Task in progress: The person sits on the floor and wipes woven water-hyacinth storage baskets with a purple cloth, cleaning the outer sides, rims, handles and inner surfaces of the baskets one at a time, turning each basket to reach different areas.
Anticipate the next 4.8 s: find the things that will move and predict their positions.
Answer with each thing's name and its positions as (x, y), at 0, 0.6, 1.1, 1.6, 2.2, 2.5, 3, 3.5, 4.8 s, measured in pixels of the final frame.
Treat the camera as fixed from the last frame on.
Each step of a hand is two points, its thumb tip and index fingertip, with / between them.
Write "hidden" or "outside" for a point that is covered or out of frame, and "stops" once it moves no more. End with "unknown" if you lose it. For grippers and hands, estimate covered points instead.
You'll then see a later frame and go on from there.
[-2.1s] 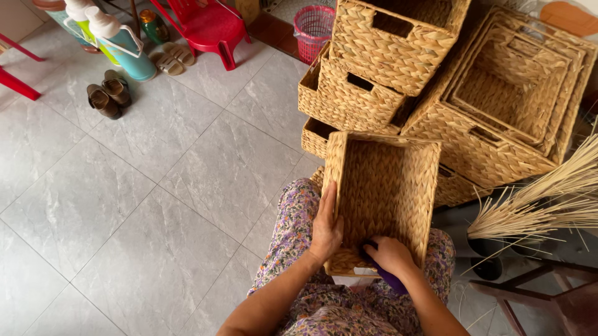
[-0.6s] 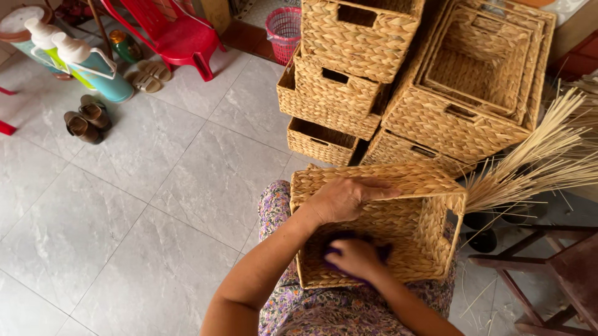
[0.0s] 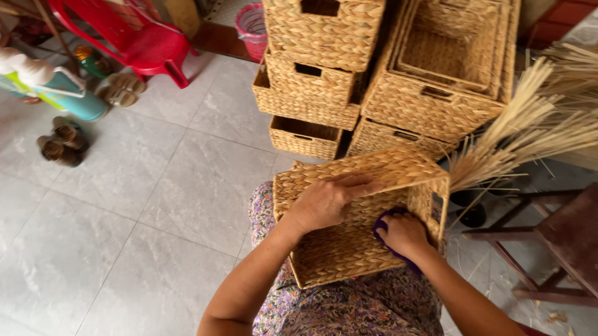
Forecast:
rectangular woven basket: (362, 218) (361, 225) (365, 228) (362, 226) (338, 221) (351, 223) (361, 225) stops
purple cloth: (392, 233) (399, 240) (403, 242) (398, 240) (375, 247) (335, 257) (400, 249) (333, 263) (400, 256)
left hand: (347, 199)/(381, 185) (249, 205)/(254, 200) (290, 225)/(294, 226) (285, 228)/(289, 227) (227, 225)/(224, 206) (287, 250)/(275, 209) (288, 254)/(280, 211) (292, 253)/(285, 211) (291, 259)/(282, 218)
right hand: (379, 230)/(386, 222) (384, 233)/(389, 227) (387, 238)/(393, 231) (380, 239)/(389, 234) (362, 246)/(372, 245) (308, 264)/(313, 251) (383, 238)/(389, 229) (311, 265)/(306, 247) (384, 247)/(391, 234)

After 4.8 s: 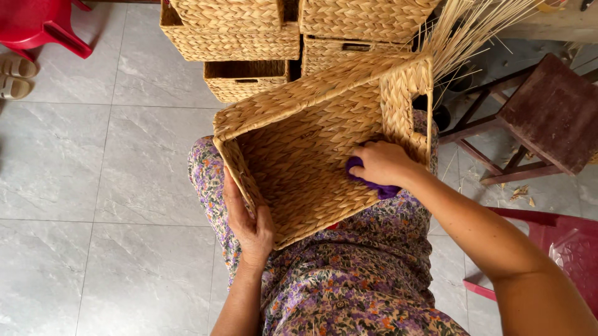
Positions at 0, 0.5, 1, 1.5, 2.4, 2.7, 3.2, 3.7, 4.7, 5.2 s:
purple cloth: (370, 175) (382, 101) (385, 137) (278, 146) (282, 140) (312, 122) (306, 137) (335, 142) (343, 129) (275, 149)
right hand: (353, 171)/(357, 156) (375, 106)/(369, 86) (378, 157)/(375, 151) (267, 167)/(246, 139) (277, 169)/(247, 151) (316, 132)/(288, 124) (302, 165)/(291, 144) (346, 169)/(333, 153) (352, 118)/(338, 95) (267, 169)/(247, 145)

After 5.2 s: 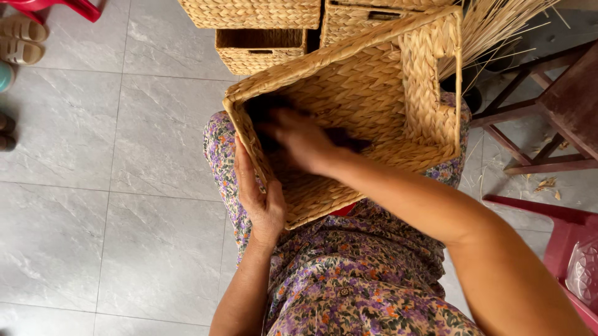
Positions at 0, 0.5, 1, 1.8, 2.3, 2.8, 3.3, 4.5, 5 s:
purple cloth: (290, 125) (372, 100) (312, 128) (358, 141) (356, 130) (307, 130) (379, 103) (353, 118) (333, 147)
right hand: (281, 145)/(260, 119) (370, 95)/(362, 62) (295, 160)/(280, 136) (337, 170)/(313, 164) (355, 130)/(346, 118) (278, 148)/(257, 115) (390, 92)/(388, 46) (359, 146)/(340, 127) (335, 169)/(310, 159)

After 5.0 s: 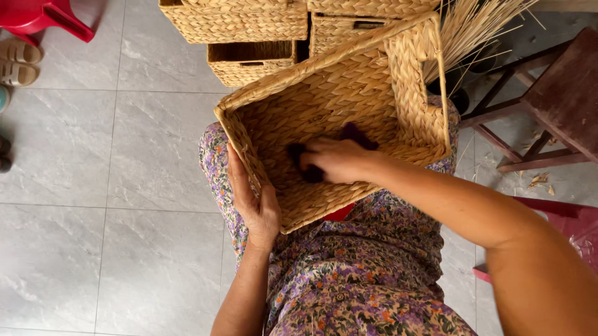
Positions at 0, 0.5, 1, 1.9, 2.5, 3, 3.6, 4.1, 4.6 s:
rectangular woven basket: (335, 121) (337, 123) (337, 121) (344, 119) (359, 111) (361, 111) (363, 109) (344, 112) (341, 119)
purple cloth: (327, 153) (343, 145) (340, 125) (337, 111) (363, 102) (364, 104) (365, 95) (325, 121) (343, 118)
left hand: (260, 188)/(233, 145) (263, 185)/(234, 139) (263, 178)/(233, 135) (269, 173)/(235, 128) (303, 282)/(296, 275) unknown
right hand: (330, 175)/(305, 166) (331, 171)/(306, 162) (339, 119)/(330, 98) (344, 103)/(324, 73) (371, 99)/(369, 64) (373, 99)/(371, 64) (373, 98)/(370, 65) (323, 127)/(305, 104) (351, 126)/(336, 96)

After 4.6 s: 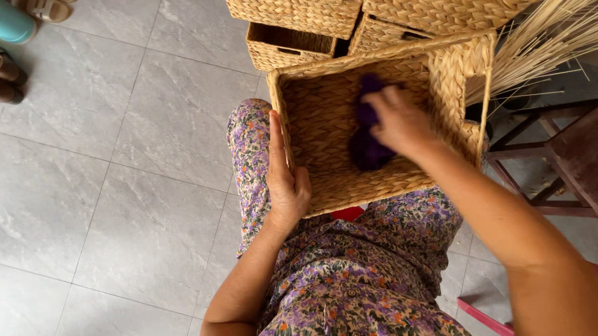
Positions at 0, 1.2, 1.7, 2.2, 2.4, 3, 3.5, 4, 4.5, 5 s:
rectangular woven basket: (381, 125) (373, 126) (371, 125) (361, 110) (367, 102) (397, 129) (382, 122) (386, 115) stops
purple cloth: (372, 125) (366, 143) (324, 164) (461, 141) (546, 158) (542, 184) (510, 155) (365, 131) (417, 124) (345, 160)
left hand: (295, 173)/(273, 114) (290, 175)/(272, 116) (291, 177)/(283, 139) (303, 211)/(296, 189) (323, 186)/(299, 172) (255, 58)/(260, 81) (263, 41)/(278, 45) (269, 47)/(291, 45) (275, 45)/(296, 45) (275, 45)/(295, 44)
right hand: (378, 135)/(370, 102) (370, 155)/(361, 127) (322, 187)/(303, 167) (491, 160)/(488, 123) outside (565, 198)/(560, 174) (490, 174)/(525, 143) (333, 146)/(329, 128) (379, 134)/(389, 113) (301, 181)/(297, 164)

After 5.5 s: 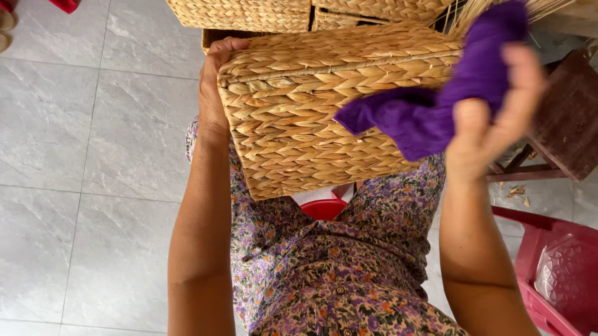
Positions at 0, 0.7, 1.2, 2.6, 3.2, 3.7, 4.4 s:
rectangular woven basket: (341, 108) (336, 104) (335, 108) (310, 105) (315, 115) (319, 141) (296, 182)
purple cloth: (448, 97) (253, 166) (411, 124) (275, 119) (453, 132) (436, 121) (390, 109)
left hand: (216, 50)/(244, 47) (214, 54)/(239, 48) (213, 48)/(241, 44) (209, 55)/(222, 50) (187, 60)/(215, 45) (177, 100)/(199, 118) (189, 181)/(209, 194)
right hand: (446, 104)/(492, 50) (257, 196)/(237, 190) (388, 138)/(408, 121) (261, 159)/(251, 139) (458, 121)/(491, 95) (438, 104)/(440, 72) (397, 115)/(386, 93)

